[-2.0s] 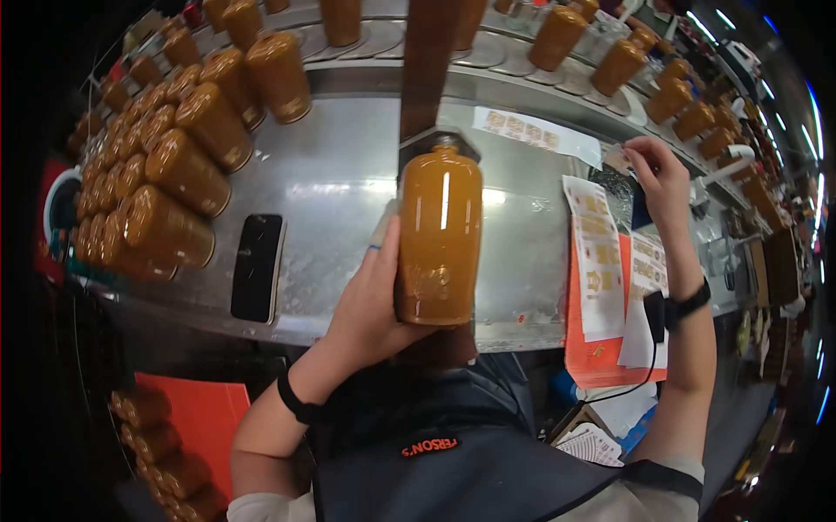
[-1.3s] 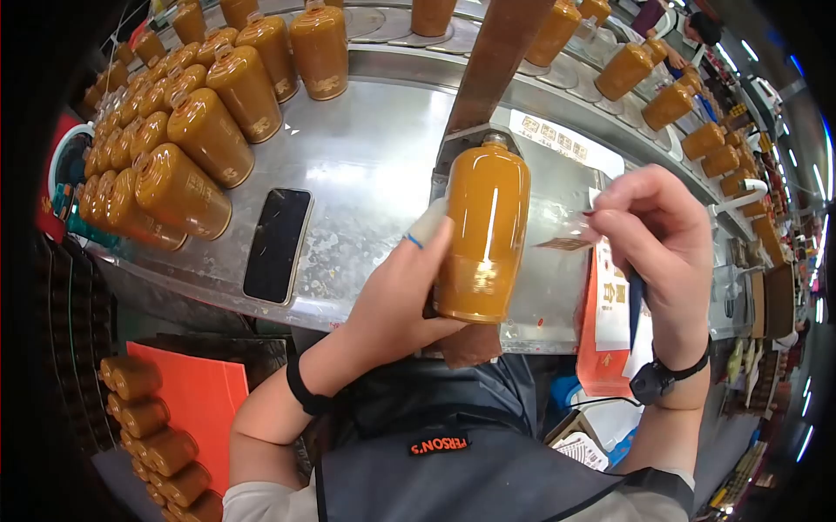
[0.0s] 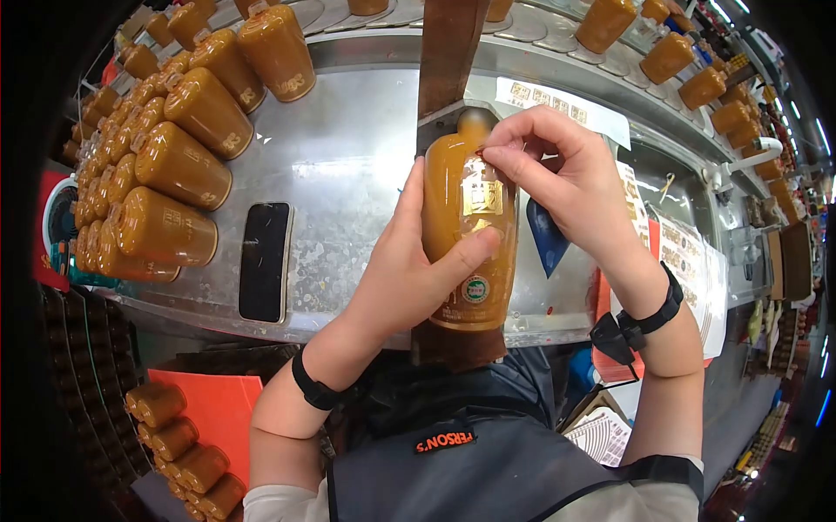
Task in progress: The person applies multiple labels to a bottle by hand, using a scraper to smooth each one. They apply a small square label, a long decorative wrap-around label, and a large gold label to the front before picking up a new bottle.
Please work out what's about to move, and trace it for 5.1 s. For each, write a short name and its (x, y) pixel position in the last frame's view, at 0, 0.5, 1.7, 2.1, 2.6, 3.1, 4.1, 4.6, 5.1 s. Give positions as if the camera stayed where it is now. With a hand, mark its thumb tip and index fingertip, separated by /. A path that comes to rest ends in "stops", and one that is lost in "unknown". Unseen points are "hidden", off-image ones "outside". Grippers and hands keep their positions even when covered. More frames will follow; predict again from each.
blue plastic scraper: (546, 236) (546, 234) hidden (547, 227) (576, 241) (553, 261) (549, 296) stops
left hand: (493, 236)/(441, 160) (491, 238)/(436, 163) (488, 238)/(444, 157) (494, 238)/(436, 161) (455, 201)/(436, 161) (466, 185)/(457, 153) (476, 225)/(457, 176) (467, 219)/(459, 180) (464, 219)/(453, 176)

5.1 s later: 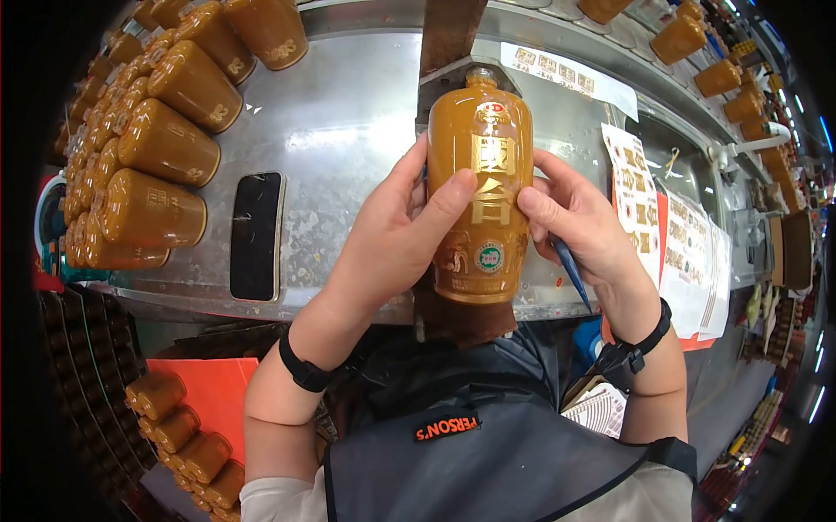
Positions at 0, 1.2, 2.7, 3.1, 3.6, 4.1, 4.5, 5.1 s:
blue plastic scraper: (568, 268) (568, 271) (577, 242) (576, 238) (578, 233) stops
left hand: (476, 178)/(461, 135) (471, 181)/(456, 132) (491, 157)/(438, 107) (490, 153)/(438, 107) (489, 155)/(437, 108) (491, 156)/(438, 112) (468, 141)/(437, 106) (480, 144)/(443, 106)
right hand: (517, 195)/(507, 156) (513, 197)/(507, 155) (511, 167)/(514, 116) (510, 173)/(513, 117) (508, 164)/(507, 112) (509, 166)/(508, 114) (509, 165)/(509, 114) (518, 148)/(511, 111)

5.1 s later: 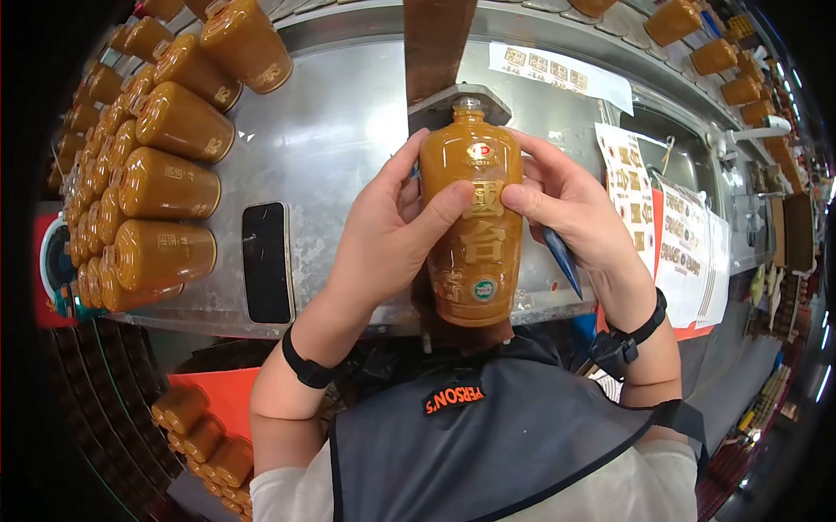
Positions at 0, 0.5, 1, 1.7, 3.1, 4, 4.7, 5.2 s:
blue plastic scraper: (560, 258) (564, 264) (565, 265) (564, 265) (557, 296) (553, 296) (561, 264) (560, 263)
left hand: (468, 190)/(432, 138) (475, 203)/(436, 138) (472, 204)/(438, 136) (477, 208)/(432, 139) (478, 240)/(442, 159) (474, 232)/(453, 164) (477, 200)/(430, 139) (479, 199)/(431, 140)
right hand: (504, 189)/(499, 137) (506, 204)/(499, 142) (505, 208)/(497, 142) (499, 209)/(495, 143) (505, 250)/(499, 180) (497, 240)/(496, 178) (490, 199)/(503, 138) (493, 197)/(500, 138)

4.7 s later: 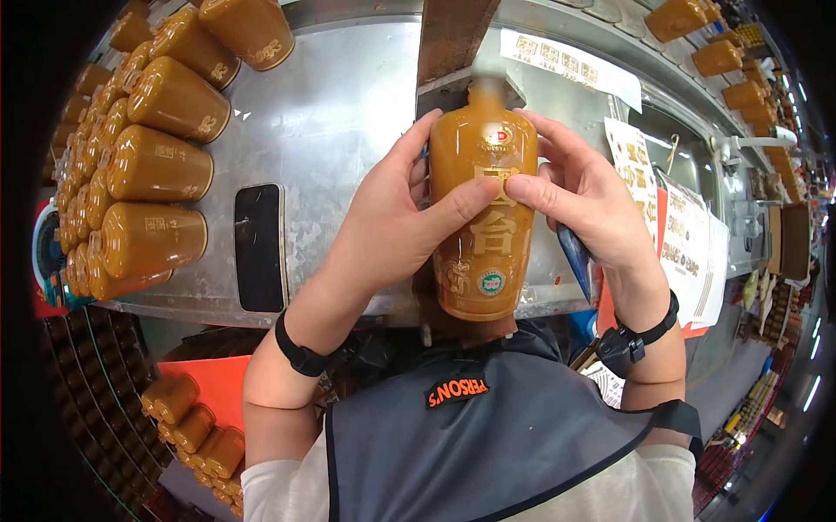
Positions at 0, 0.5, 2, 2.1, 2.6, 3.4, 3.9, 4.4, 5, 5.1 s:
blue plastic scraper: (575, 258) (574, 257) (584, 228) (607, 175) (576, 152) (595, 119) (547, 99) (553, 68) (523, 234) (499, 310)
left hand: (494, 187)/(441, 121) (497, 186)/(442, 122) (493, 185)/(448, 121) (491, 183)/(446, 121) (491, 185)/(442, 121) (490, 175)/(449, 120) (500, 149)/(466, 111) (500, 155)/(467, 112) (493, 334)/(429, 149) (498, 331)/(433, 154)
right hand: (507, 186)/(517, 125) (510, 185)/(515, 124) (550, 140)/(531, 112) (594, 89)/(551, 105) (575, 136)/(540, 90) (582, 85)/(568, 63) (532, 97)/(530, 71) (534, 96)/(536, 74) (545, 277)/(521, 258) (536, 300)/(514, 281)

